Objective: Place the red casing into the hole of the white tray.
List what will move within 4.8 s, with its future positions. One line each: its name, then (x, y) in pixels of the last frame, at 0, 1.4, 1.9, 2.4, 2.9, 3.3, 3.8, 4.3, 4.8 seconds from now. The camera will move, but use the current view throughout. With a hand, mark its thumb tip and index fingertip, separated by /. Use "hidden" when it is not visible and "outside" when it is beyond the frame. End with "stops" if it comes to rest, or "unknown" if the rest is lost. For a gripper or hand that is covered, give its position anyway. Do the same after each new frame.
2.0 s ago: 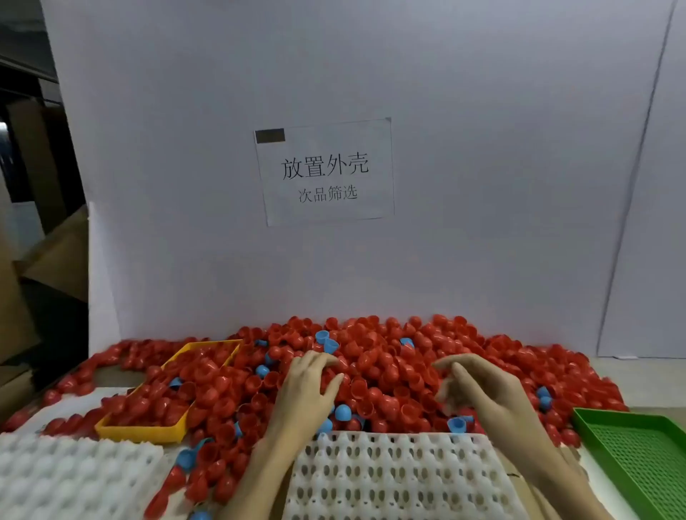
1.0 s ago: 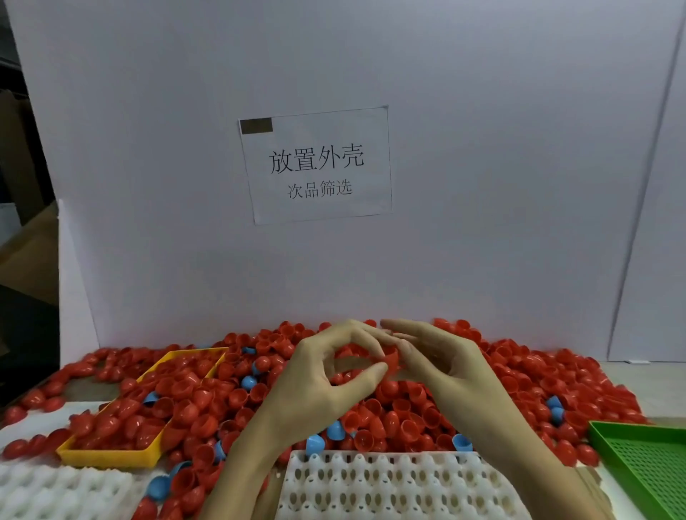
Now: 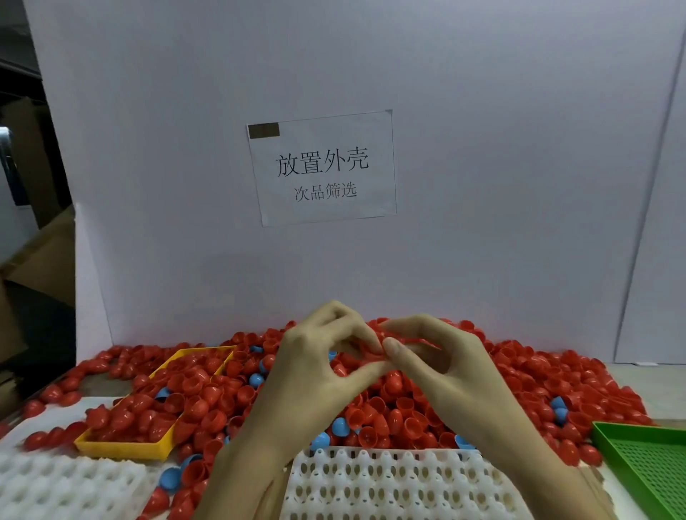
red plastic casing: (372, 348) (303, 456) (307, 463) (304, 469) hidden hidden hidden hidden hidden
red plastic casing: hidden hidden hidden hidden hidden (391, 470) (393, 506) (321, 478) (327, 494)
left hand: (395, 360)/(382, 350) (304, 441)/(310, 438) (307, 447)/(319, 437) (315, 422)/(322, 405) (365, 420)/(368, 416) (393, 454)/(393, 461) (392, 477)/(401, 466) (326, 456)/(334, 451) (338, 462)/(339, 468)
right hand: (387, 343)/(379, 329) (464, 419)/(440, 411) (449, 440)/(428, 434) (458, 427)/(434, 419) (449, 425)/(431, 409) (421, 437)/(394, 428) (407, 451)/(378, 443) (448, 425)/(425, 422) (459, 421)/(435, 420)

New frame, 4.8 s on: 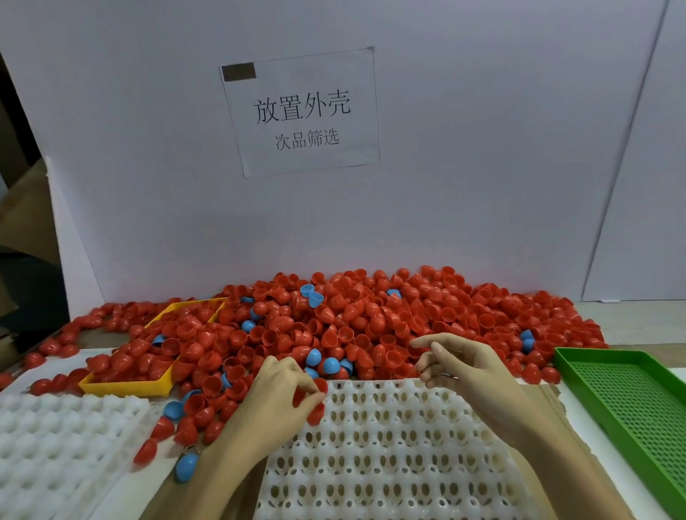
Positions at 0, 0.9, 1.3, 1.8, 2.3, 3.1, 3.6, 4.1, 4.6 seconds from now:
red plastic casing: (315, 411) (317, 387) (320, 382) (317, 394) (315, 395) (316, 394) hidden hidden hidden
red plastic casing: hidden hidden hidden hidden hidden (451, 331) (380, 373) (371, 395) (338, 389)
left hand: (325, 387)/(326, 392) (331, 381)/(333, 362) (328, 386)/(333, 359) (320, 384)/(328, 372) (320, 381)/(320, 383) (404, 490)/(416, 426) (369, 364)/(381, 340) (370, 390)/(373, 370) (340, 380)/(342, 365)
right hand: (433, 345)/(411, 345) (434, 346)/(414, 347) (437, 349)/(417, 350) (447, 333)/(429, 324) (424, 348)/(411, 340) (449, 338)/(446, 322) (386, 373)/(379, 362) (387, 381)/(374, 359) (427, 352)/(409, 343)

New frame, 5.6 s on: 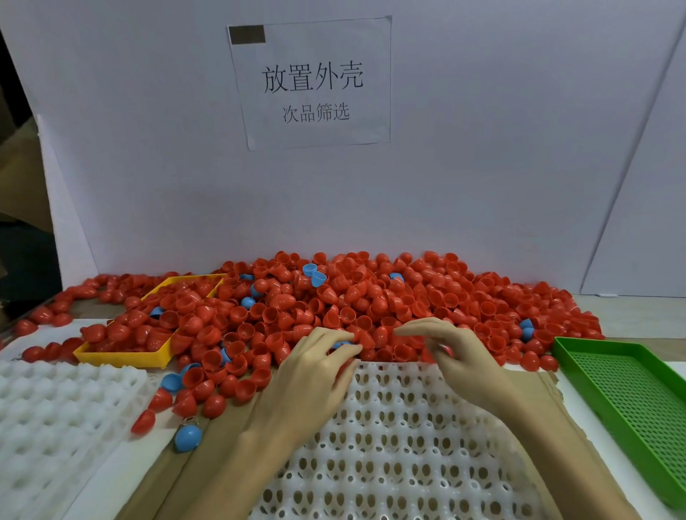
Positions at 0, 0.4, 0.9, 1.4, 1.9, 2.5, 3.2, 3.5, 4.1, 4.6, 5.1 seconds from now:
red plastic casing: (413, 341) (384, 340) (356, 358) (362, 375) stops
red plastic casing: hidden hidden hidden hidden hidden hidden (389, 357) (382, 353) (390, 349) (379, 371) (386, 373)
left hand: (356, 360)/(362, 344) (388, 363)/(381, 325) (357, 347)/(360, 336) (363, 359)/(367, 350) (377, 377)/(375, 372) (379, 374)/(387, 354) (394, 370)/(376, 337) (375, 353)/(359, 321) (392, 358)/(396, 335) (381, 367)/(384, 355) (391, 366)/(398, 360)
right hand: (433, 343)/(395, 332) (413, 350)/(390, 328) (421, 333)/(421, 287) (436, 342)/(416, 334) (457, 337)/(433, 333) (430, 342)/(422, 330) (411, 344)/(397, 335) (406, 346)/(394, 328) (402, 360)/(391, 340) (396, 356)/(384, 352) (449, 329)/(437, 328)

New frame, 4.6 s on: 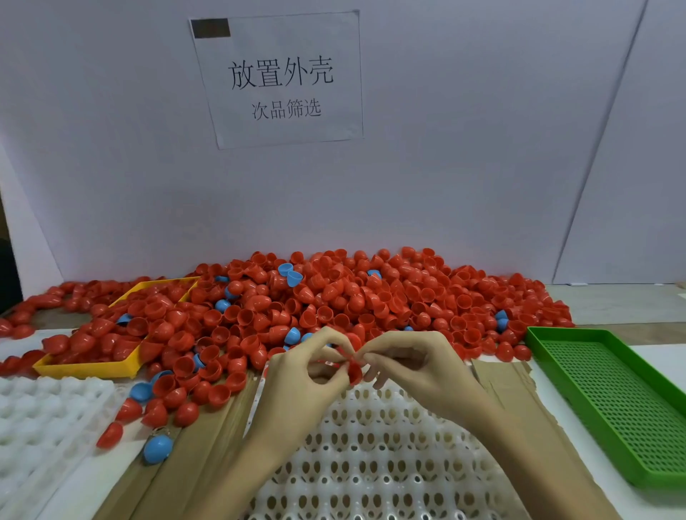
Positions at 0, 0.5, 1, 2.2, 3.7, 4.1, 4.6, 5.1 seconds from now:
red plastic casing: hidden hidden hidden (380, 316) (384, 368) stops
red plastic casing: hidden hidden hidden hidden hidden hidden (383, 316) (369, 324)
left hand: (354, 366)/(356, 354) (366, 363)/(373, 358) (367, 353)/(367, 359) (375, 324)/(385, 294) (387, 351)/(387, 342) (374, 353)/(376, 354) (392, 321)/(392, 311) (388, 322)/(392, 320)
right hand: (369, 354)/(357, 350) (423, 323)/(411, 324) (425, 324)/(413, 325) (415, 317)/(404, 297) (434, 309)/(412, 331) (445, 306)/(424, 325) (445, 307)/(424, 326) (438, 309)/(420, 320)

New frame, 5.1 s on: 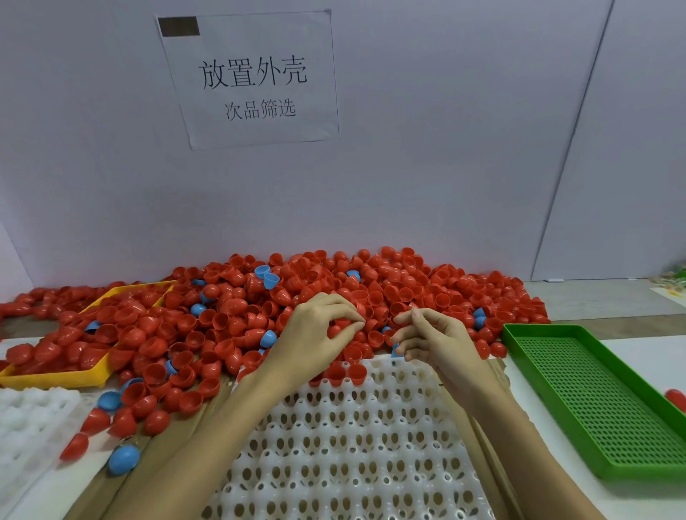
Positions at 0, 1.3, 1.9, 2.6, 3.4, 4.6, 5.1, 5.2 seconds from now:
red plastic casing: (342, 326) (365, 327) (369, 371) (373, 359) (378, 369) stops
red plastic casing: hidden hidden hidden hidden hidden (373, 312) (373, 307) (361, 320)
left hand: (360, 324)/(365, 321) (363, 313)/(358, 314) (368, 356)/(384, 355) (369, 355)/(382, 332) (337, 410)/(330, 346) (336, 422)/(336, 383) (325, 391)/(328, 364) (321, 379)/(329, 351)
right hand: (411, 309)/(394, 321) (373, 322)/(366, 314) (405, 316)/(391, 322) (382, 371)/(380, 354) (377, 368)/(371, 348) (396, 324)/(372, 309) (404, 315)/(372, 299) (384, 331)/(367, 313)

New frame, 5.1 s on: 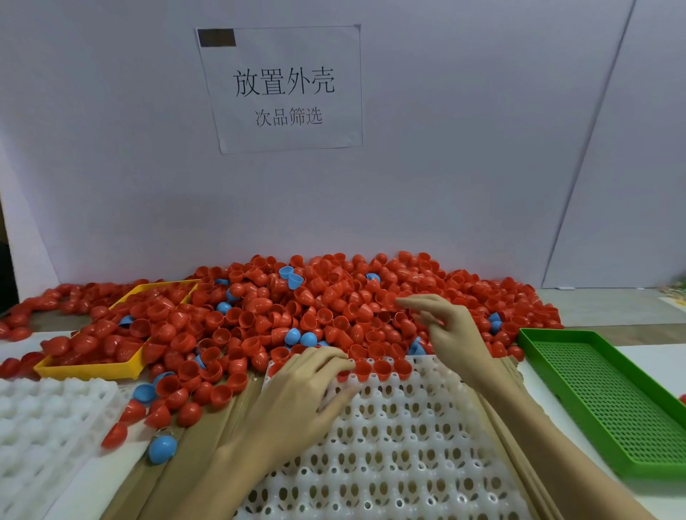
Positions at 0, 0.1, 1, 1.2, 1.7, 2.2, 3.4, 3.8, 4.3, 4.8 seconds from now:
red plastic casing: (401, 308) (391, 319) (368, 376) (373, 379) (423, 365) stops
red plastic casing: hidden hidden hidden hidden hidden hidden (402, 347) (382, 360) (397, 353) (447, 365)
left hand: (361, 386)/(359, 361) (356, 374)/(362, 348) (361, 371)/(361, 335) (367, 375)/(363, 334) (326, 356)/(326, 340) (334, 366)/(336, 354) (358, 376)/(371, 362) (371, 368)/(377, 336) (377, 378)/(386, 339) (312, 352)/(318, 351)
right hand: (428, 317)/(398, 300) (411, 331)/(395, 313) (378, 371)/(361, 360) (378, 378)/(369, 367) (424, 353)/(411, 344) (435, 338)/(428, 330) (407, 339)/(400, 337) (385, 354)/(378, 368) (401, 355)/(397, 346) (451, 357)/(443, 353)

